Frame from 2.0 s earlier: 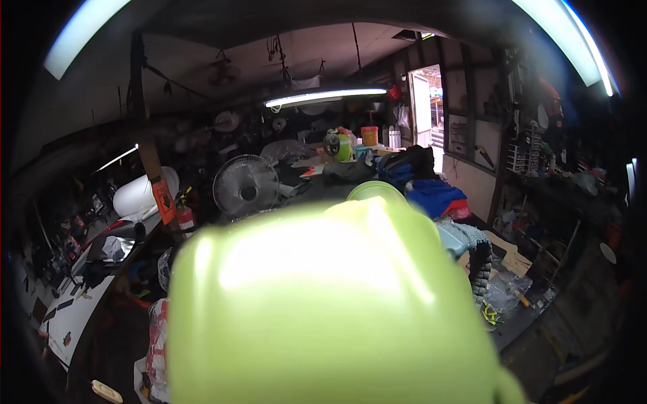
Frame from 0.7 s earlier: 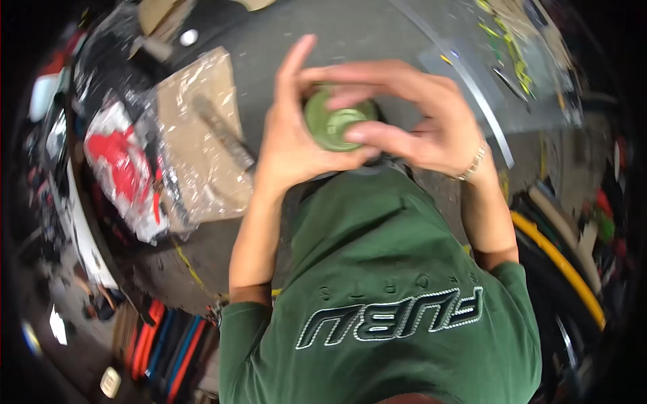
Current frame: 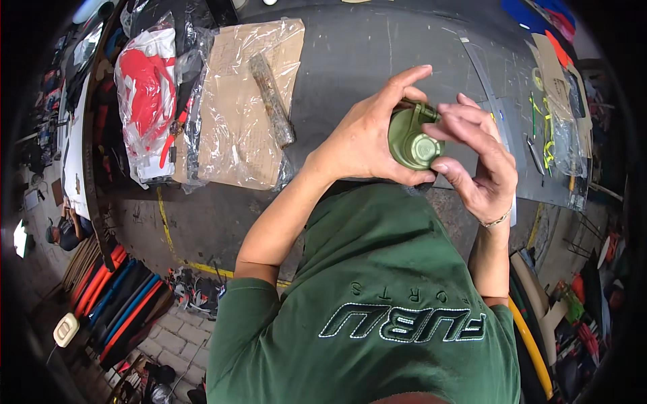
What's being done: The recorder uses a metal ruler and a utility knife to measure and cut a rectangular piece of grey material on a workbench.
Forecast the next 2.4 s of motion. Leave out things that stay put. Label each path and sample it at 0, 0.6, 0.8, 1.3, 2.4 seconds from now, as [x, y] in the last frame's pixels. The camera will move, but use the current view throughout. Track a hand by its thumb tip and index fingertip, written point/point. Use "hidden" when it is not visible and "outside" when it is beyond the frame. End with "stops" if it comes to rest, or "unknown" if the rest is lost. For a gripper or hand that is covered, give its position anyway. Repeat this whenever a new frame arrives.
green water bottle: [416, 136] [413, 135] [415, 133] [371, 94] [181, 6]
left hand: [429, 181]/[429, 68] [429, 174]/[429, 67] [429, 175]/[434, 69] [394, 119]/[333, 16] outside
right hand: [429, 172]/[440, 116] [465, 204]/[472, 119] [511, 196]/[498, 154] [347, 117]/[354, 90] [400, 167]/[403, 164]

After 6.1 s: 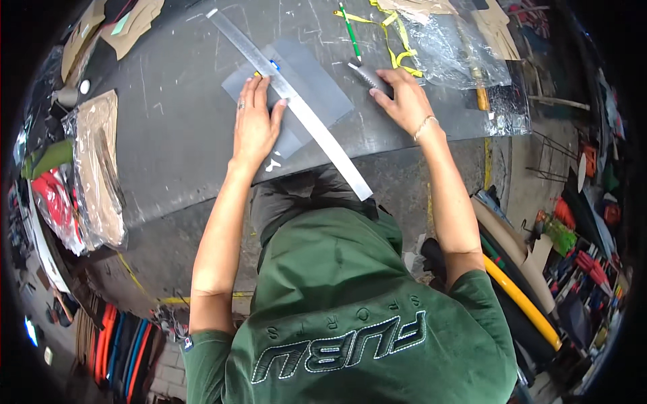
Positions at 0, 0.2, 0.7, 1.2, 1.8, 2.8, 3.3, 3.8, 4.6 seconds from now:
long metal ruler: [293, 101] [293, 101] [297, 103] [321, 108] stops
red and black utility knife: [370, 79] [367, 111] [359, 181] [374, 178] [370, 177] [377, 173] stops
left hand: [284, 100]/[265, 77] [266, 104]/[249, 84] [262, 103]/[250, 80] [306, 86]/[291, 57] stops
right hand: [378, 94]/[383, 72] [371, 146]/[382, 139] [349, 180]/[356, 168] [362, 176]/[363, 177] [355, 171]/[357, 173] [357, 165]/[361, 172] stops

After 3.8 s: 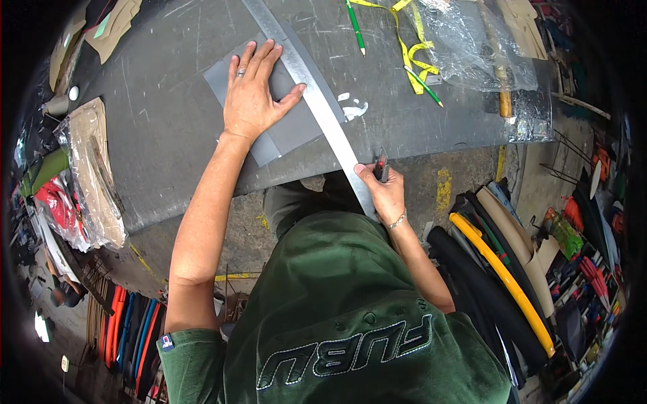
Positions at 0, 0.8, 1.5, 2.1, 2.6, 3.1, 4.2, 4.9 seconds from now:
red and black utility knife: [381, 169] [381, 168] [381, 168] [384, 168] [382, 168] [384, 169] [400, 172] [319, 58]
right hand: [360, 167]/[362, 172] [362, 165]/[362, 171] [361, 164]/[363, 173] [364, 165]/[368, 176] [364, 165]/[367, 176] [364, 166]/[367, 176] [378, 172]/[392, 170] [325, 67]/[322, 41]

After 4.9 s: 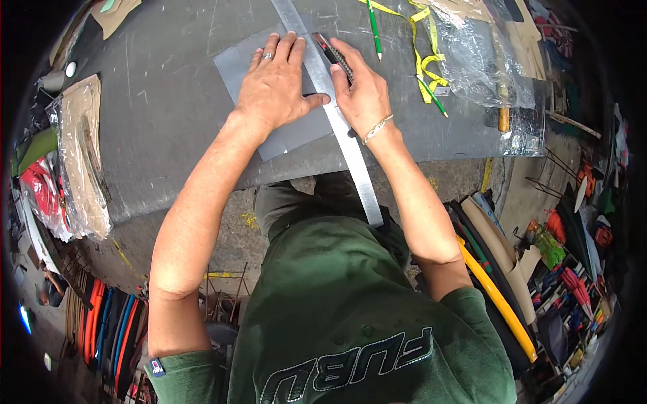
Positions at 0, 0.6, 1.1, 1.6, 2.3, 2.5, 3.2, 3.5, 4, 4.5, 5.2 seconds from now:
long metal ruler: [332, 103] [333, 105] [333, 105] [334, 108] [338, 112] [337, 113] [337, 114] [339, 114] [342, 118] [341, 122] [341, 125]
red and black utility knife: [336, 58] [334, 57] [332, 56] [331, 56] [328, 51] [330, 51] [336, 73] [349, 98] [359, 120] [432, 129] [342, 76]
left hand: [325, 96]/[301, 39] [325, 97]/[302, 40] [325, 95]/[302, 40] [325, 94]/[303, 39] [328, 93]/[306, 41] [334, 87]/[318, 34] [343, 89]/[321, 36] [328, 94]/[308, 44] [337, 92]/[318, 41] [325, 96]/[303, 43] [320, 93]/[298, 45]
right hand: [340, 67]/[340, 41] [342, 69]/[338, 43] [342, 70]/[336, 43] [342, 69]/[334, 42] [342, 61]/[331, 37] [341, 64]/[330, 38] [353, 93]/[343, 62] [363, 117]/[354, 85] [371, 140]/[365, 110] [436, 136]/[441, 118] [345, 6]/[323, 36]

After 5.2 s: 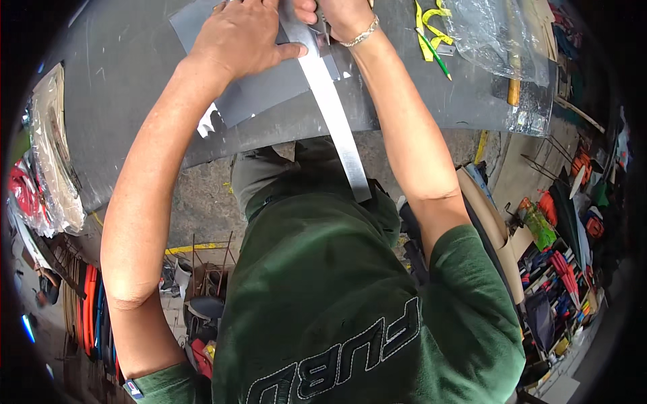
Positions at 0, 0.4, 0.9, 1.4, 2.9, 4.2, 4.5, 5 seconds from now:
long metal ruler: [321, 83] [321, 83] [320, 82] [320, 81] [323, 88] [400, 81] stops
grey rectangular sheet with colorful logo: [253, 55] [253, 55] [253, 55] [253, 55] [253, 55] [246, 69] stops
red and black utility knife: [321, 25] [320, 31] [320, 32] [320, 34] hidden [475, 144] [552, 162] [456, 148]
left hand: [297, 47]/outside [297, 49]/outside [297, 48]/outside [300, 49]/outside [301, 50]/outside [289, 70]/[263, 19] unknown
right hand: outside outside outside outside outside [463, 139]/[470, 133] [550, 169]/[568, 155] [441, 132]/[453, 136]

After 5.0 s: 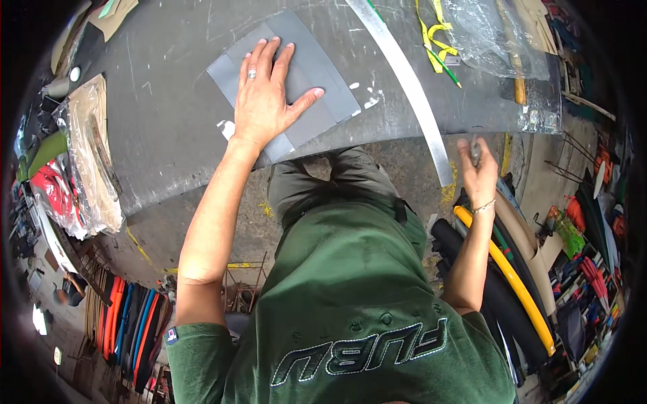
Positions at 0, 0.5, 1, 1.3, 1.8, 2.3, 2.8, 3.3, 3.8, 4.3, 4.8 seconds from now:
long metal ruler: [407, 77] [412, 75] [382, 76] [369, 80] [303, 97] [309, 100] [310, 101] stops
grey rectangular sheet with colorful logo: [284, 86] [296, 78] [307, 60] [332, 49] stops
red and black utility knife: [475, 153] [454, 159] [433, 157] [424, 169] [378, 176] [377, 168] [381, 162] [381, 157] stops
left hand: [324, 92]/[294, 46] [262, 75]/[241, 65] [307, 86]/[287, 55] [284, 91]/[261, 51] [284, 74]/[261, 41] [293, 79]/[265, 43] [296, 85]/[268, 42] stops
right hand: [460, 138]/[472, 142] [442, 146]/[450, 152] [417, 141]/[419, 152] [406, 149]/[410, 161] [365, 166]/[377, 177] [356, 161]/[361, 166] [359, 161]/[363, 163] [356, 154]/[358, 154] stops

